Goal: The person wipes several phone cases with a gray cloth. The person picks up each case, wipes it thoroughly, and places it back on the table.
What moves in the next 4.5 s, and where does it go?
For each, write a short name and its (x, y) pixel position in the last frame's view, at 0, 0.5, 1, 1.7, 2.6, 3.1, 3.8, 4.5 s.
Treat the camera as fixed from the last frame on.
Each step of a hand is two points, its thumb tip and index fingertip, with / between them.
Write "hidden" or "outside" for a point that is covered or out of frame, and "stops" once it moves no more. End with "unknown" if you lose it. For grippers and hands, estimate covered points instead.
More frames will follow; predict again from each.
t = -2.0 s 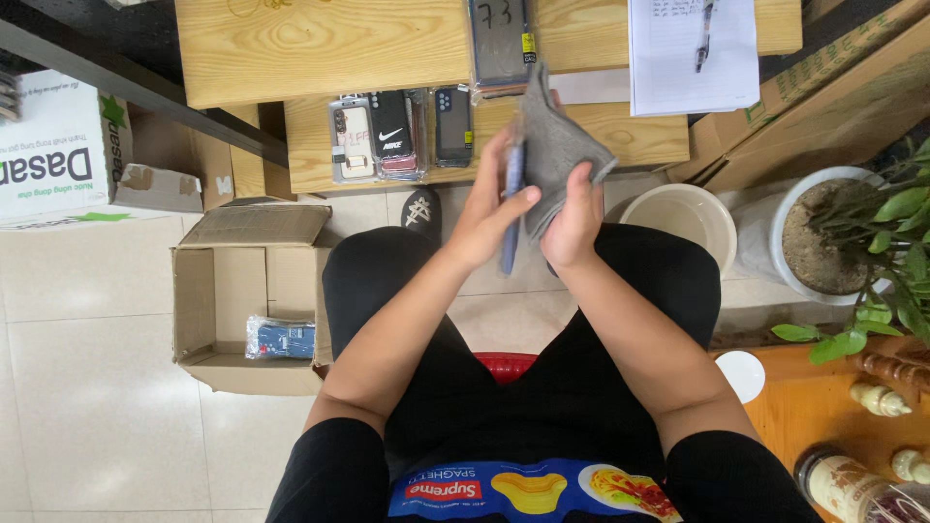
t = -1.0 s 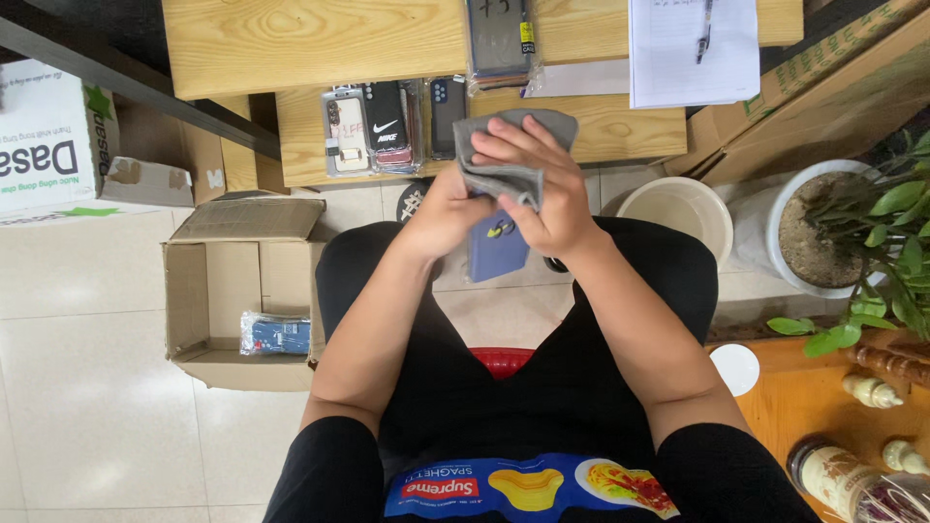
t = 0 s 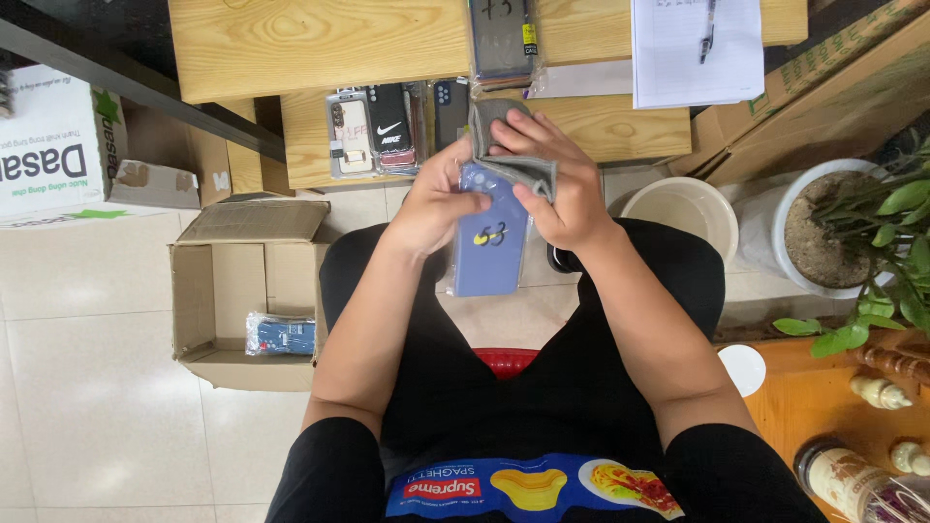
gray cloth: (509, 145) (515, 145) (562, 134) (516, 160) (557, 146) (546, 133) (499, 147) (562, 149)
blue phone case in plastic sleeve marked 53: (490, 230) (486, 229) (479, 193) (494, 240) (476, 197) (497, 226) (497, 235) (443, 160)
left hand: (497, 209)/(504, 148) (489, 201)/(495, 128) (482, 185)/(487, 112) (521, 211)/(533, 169) (480, 190)/(476, 107) (502, 212)/(512, 129) (496, 199)/(501, 155) (400, 103)/(414, 96)
right hand: (516, 190)/(493, 157) (528, 187)/(499, 157) (576, 146)/(563, 172) (484, 214)/(457, 171) (572, 161)/(547, 135) (547, 142)/(536, 109) (500, 192)/(483, 164) (570, 171)/(549, 156)

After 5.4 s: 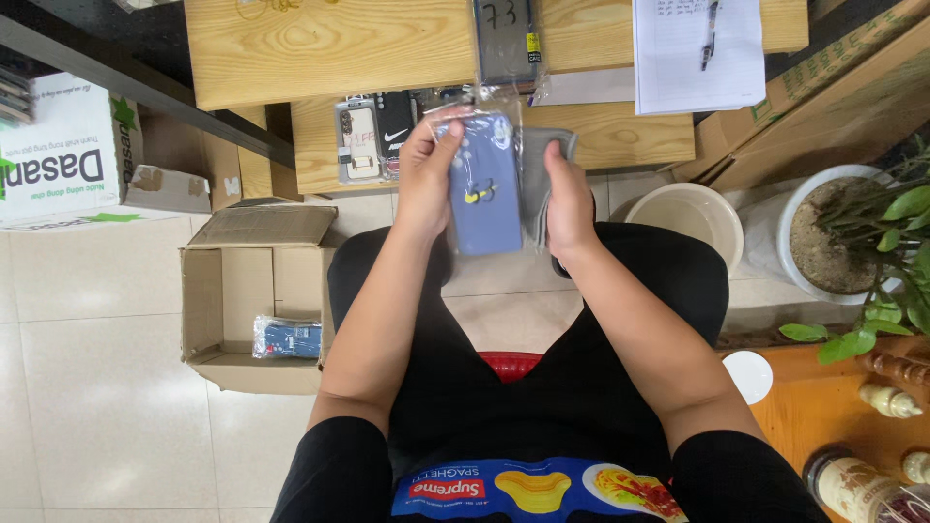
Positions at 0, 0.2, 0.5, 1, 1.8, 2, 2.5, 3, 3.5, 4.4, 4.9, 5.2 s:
gray cloth: (542, 177) (533, 168) (550, 160) (477, 195) (574, 113) (596, 116) (500, 164) (587, 114) (482, 174) (511, 163) (576, 131) (508, 153)
blue phone case in plastic sleeve marked 53: (482, 183) (479, 181) (501, 162) (449, 127) (537, 192) (521, 167) (468, 131) (515, 159) (480, 118) (494, 161) (502, 184) (499, 232)
left hand: (456, 127)/(461, 117) (461, 126)/(448, 106) (521, 164)/(488, 115) (406, 131)/(470, 104) (534, 229)/(553, 164) (500, 194)/(515, 144) (450, 151)/(453, 110) (491, 176)/(499, 133) (427, 141)/(465, 106) (504, 182)/(514, 186) (509, 180)/(515, 133) (515, 198)/(526, 173)
right hand: (556, 150)/(539, 156) (504, 177)/(502, 176) (524, 150)/(522, 149) (439, 257)/(430, 208) (574, 137)/(575, 80) (629, 114)/(607, 99) (494, 198)/(498, 147) (619, 136)/(613, 117) (458, 228)/(451, 168) (493, 214)/(470, 163) (581, 153)/(569, 110) (490, 197)/(474, 151)

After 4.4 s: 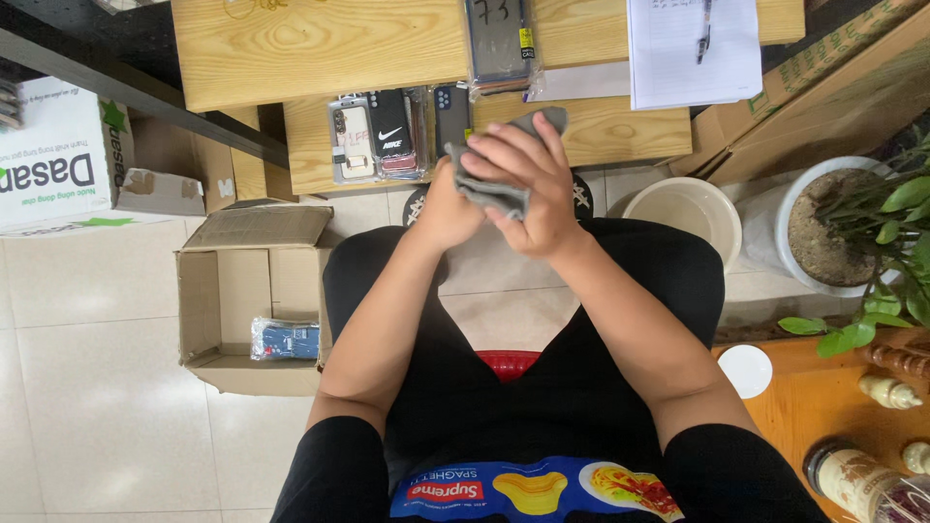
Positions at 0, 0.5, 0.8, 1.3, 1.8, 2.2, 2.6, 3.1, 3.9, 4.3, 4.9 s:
gray cloth: (504, 163) (569, 129) (501, 153) (544, 144) (540, 167) (525, 165) (529, 125) (447, 203) (518, 131) (504, 100) (530, 114)
blue phone case in plastic sleeve marked 53: (485, 163) (492, 185) (491, 234) (500, 217) (484, 192) (471, 172) (499, 211) (393, 117) (465, 7) stops
left hand: (498, 182)/(508, 185) (503, 180)/(508, 132) (510, 197)/(520, 172) (510, 209)/(520, 148) (486, 176)/(474, 110) (460, 131)/(474, 117) (490, 159)/(519, 151) (347, 95)/(385, 73) (476, 103)/(445, 81) (492, 146)/(473, 114) (445, 122)/(427, 102)
right hand: (486, 215)/(462, 163) (574, 152)/(561, 108) (483, 197)/(467, 151) (546, 129)/(525, 162) (549, 133)/(557, 144) (559, 147)/(540, 145) (504, 192)/(488, 130) (446, 251)/(427, 226) (558, 82)/(540, 89) (538, 51)/(515, 66) (552, 68)/(543, 78)

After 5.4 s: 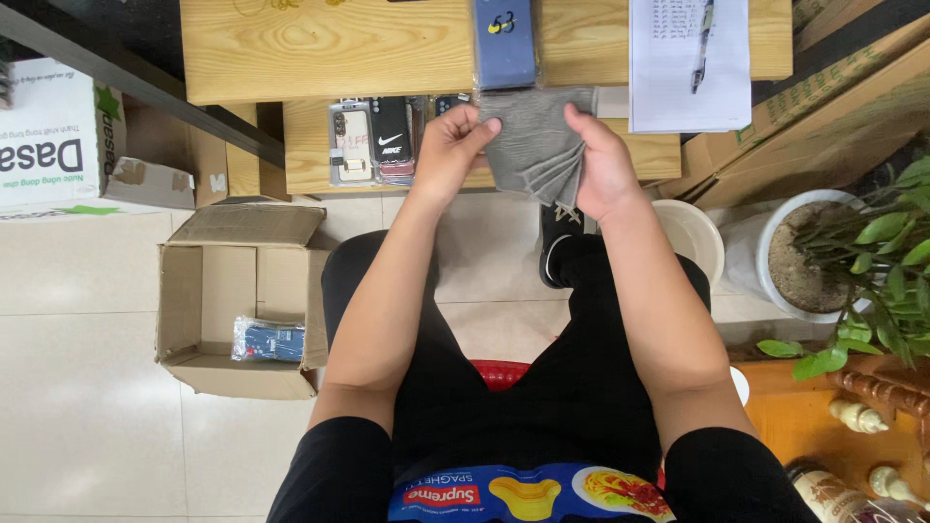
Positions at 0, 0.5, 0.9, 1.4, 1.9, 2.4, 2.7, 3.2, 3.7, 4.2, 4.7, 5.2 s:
gray cloth: (535, 142) (535, 144) (599, 127) (592, 116) (606, 66) (618, 93) (629, 95) (568, 105) (508, 155) (479, 206) (520, 133) (521, 147)
smoky translucent phone case with navy rim: (449, 108) (449, 108) (449, 108) (411, 95) (532, 150) (534, 81) (522, 65) (550, 175) (527, 66) (438, 55) (514, 204) (505, 191)
left hand: (498, 123)/(496, 129) (466, 115)/(474, 125) (431, 144)/(436, 172) (413, 140)/(410, 160) (543, 205)/(521, 188) (526, 189)/(514, 121) (505, 189)/(484, 101) (553, 228)/(549, 134) (454, 146)/(480, 95) (390, 106)/(389, 65) (528, 203)/(546, 158) (498, 204)/(522, 186)
right hand: (572, 111)/(544, 110) (579, 120)/(557, 127) (623, 112)/(606, 120) (624, 109)/(605, 119) (633, 48)/(621, 84) (660, 106)/(648, 85) (696, 82)/(661, 62) (528, 129)/(566, 59) (467, 214)/(454, 162) (502, 206)/(464, 181) (497, 205)/(486, 130) (503, 181)/(494, 136)

